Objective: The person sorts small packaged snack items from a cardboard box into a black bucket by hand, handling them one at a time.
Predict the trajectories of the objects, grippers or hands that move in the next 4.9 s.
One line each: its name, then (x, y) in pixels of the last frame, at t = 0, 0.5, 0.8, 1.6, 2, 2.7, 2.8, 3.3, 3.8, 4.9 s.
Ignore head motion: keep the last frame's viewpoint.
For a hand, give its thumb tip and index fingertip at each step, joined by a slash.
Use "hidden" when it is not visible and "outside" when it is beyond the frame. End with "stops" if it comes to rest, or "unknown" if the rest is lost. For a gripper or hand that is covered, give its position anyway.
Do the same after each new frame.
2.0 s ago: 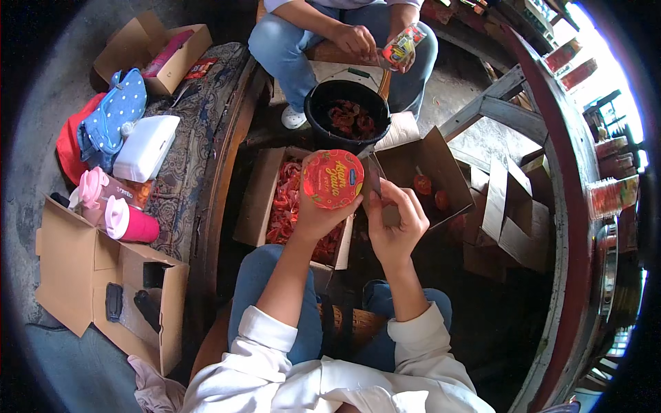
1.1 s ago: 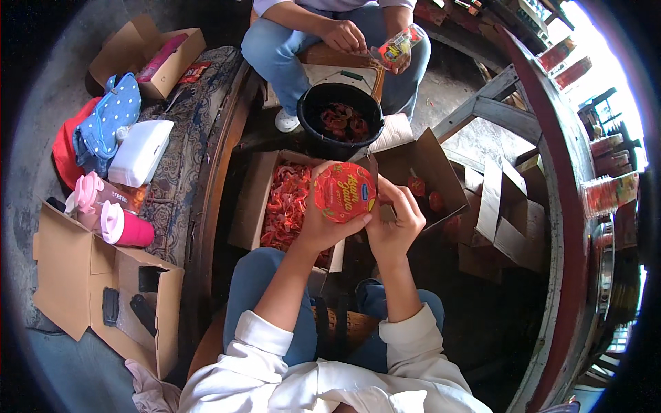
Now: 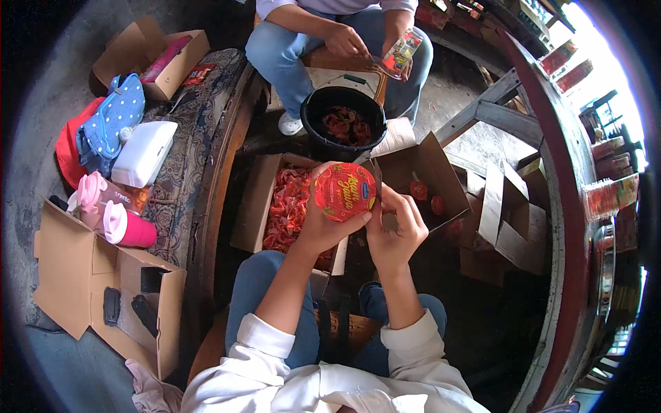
left hand: (369, 217)/(340, 165) (360, 213)/(335, 166) (356, 212)/(331, 165) (368, 221)/(340, 171) (357, 203)/(345, 172) (362, 204)/(330, 165) (364, 207)/(331, 166) (360, 203)/(326, 163) (364, 211)/(331, 165) (361, 209)/(332, 166)

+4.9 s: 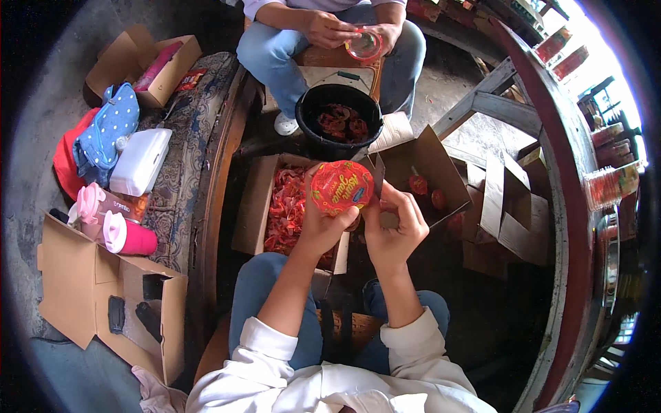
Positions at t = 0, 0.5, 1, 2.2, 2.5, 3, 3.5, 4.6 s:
small knife: (379, 178) (377, 178) (370, 180) (366, 184) (371, 179) (383, 175) (370, 178) (373, 177)
left hand: (357, 207)/(325, 165) (361, 210)/(329, 165) (351, 209)/(328, 167) (351, 216)/(329, 167) (355, 222)/(334, 170) (356, 214)/(341, 170) (352, 200)/(344, 171) (355, 202)/(344, 169)

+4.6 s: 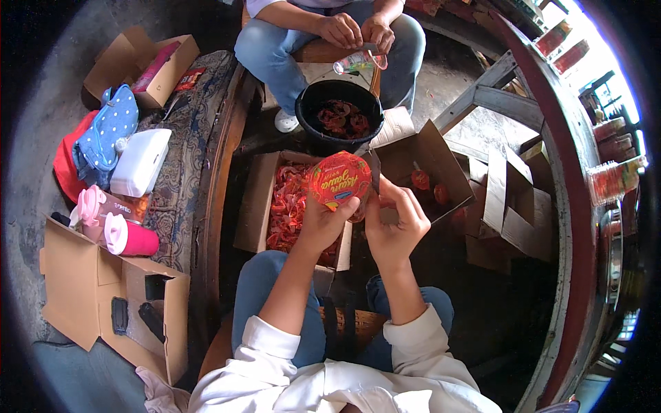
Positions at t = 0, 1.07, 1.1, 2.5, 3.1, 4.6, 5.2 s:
plastic drink cup with red Asam Jawa lid: (341, 181) (345, 186) (345, 186) (349, 194) (346, 187) (347, 193) (343, 187)
left hand: (357, 199)/(346, 165) (358, 208)/(347, 168) (358, 209)/(347, 168) (367, 219)/(334, 168) (368, 213)/(347, 168) (367, 222)/(343, 166) (361, 216)/(341, 166)

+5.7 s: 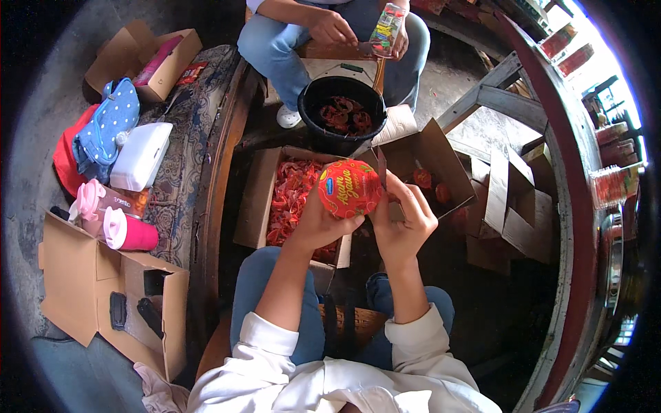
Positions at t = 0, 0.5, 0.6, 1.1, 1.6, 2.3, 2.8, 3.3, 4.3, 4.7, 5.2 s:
plastic drink cup with red Asam Jawa lid: (350, 188) (348, 181) (347, 182) (342, 181) (324, 194) (318, 184) (314, 182) (319, 185) (323, 187) (327, 191) (319, 185)
small knife: (382, 170) (384, 168) (383, 168) (377, 170) (362, 177) (355, 179) (363, 180) (354, 181) (362, 178) stops
left hand: (364, 221)/(350, 170) (370, 208)/(350, 165) (371, 208)/(351, 164) (367, 203)/(347, 162) (347, 213)/(332, 178) (335, 202)/(325, 171) (335, 200)/(322, 166) (342, 203)/(319, 168) (348, 206)/(321, 165) (351, 215)/(326, 170) (340, 206)/(324, 168)
right hand: (385, 192)/(387, 171) (383, 191)/(388, 170) (383, 191)/(387, 169) (379, 195)/(381, 172) (360, 198)/(366, 175) (357, 200)/(361, 180) (360, 201)/(368, 182) (354, 204)/(358, 181) (360, 199)/(364, 178) stops

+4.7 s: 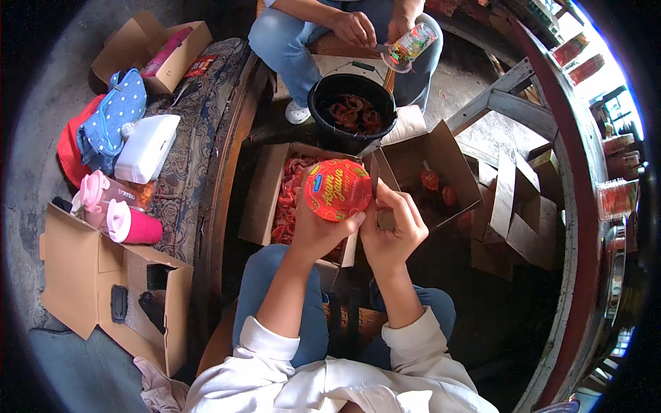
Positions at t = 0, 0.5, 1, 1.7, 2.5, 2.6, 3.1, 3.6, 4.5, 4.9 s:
left hand: (361, 215)/(337, 169) (350, 206)/(335, 167) (358, 212)/(338, 168) (359, 213)/(339, 168) (367, 218)/(341, 168) (364, 213)/(339, 167) (363, 211)/(346, 168) (366, 222)/(345, 171) (370, 218)/(342, 166) (369, 212)/(339, 163)

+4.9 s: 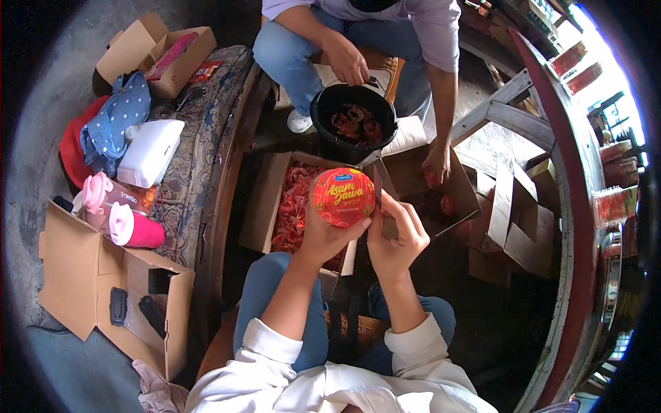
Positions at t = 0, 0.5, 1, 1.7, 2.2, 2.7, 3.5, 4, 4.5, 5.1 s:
small knife: (378, 189) (380, 189) (391, 180) (378, 187) (387, 189) (386, 187) (378, 191) stops
left hand: (370, 222)/(341, 174) (370, 238)/(350, 184) (364, 221)/(347, 180) (362, 214)/(343, 179) (369, 232)/(350, 181) (373, 229)/(346, 178) (366, 219)/(339, 175) (369, 228)/(346, 179) (362, 230)/(340, 177) (362, 239)/(346, 181)

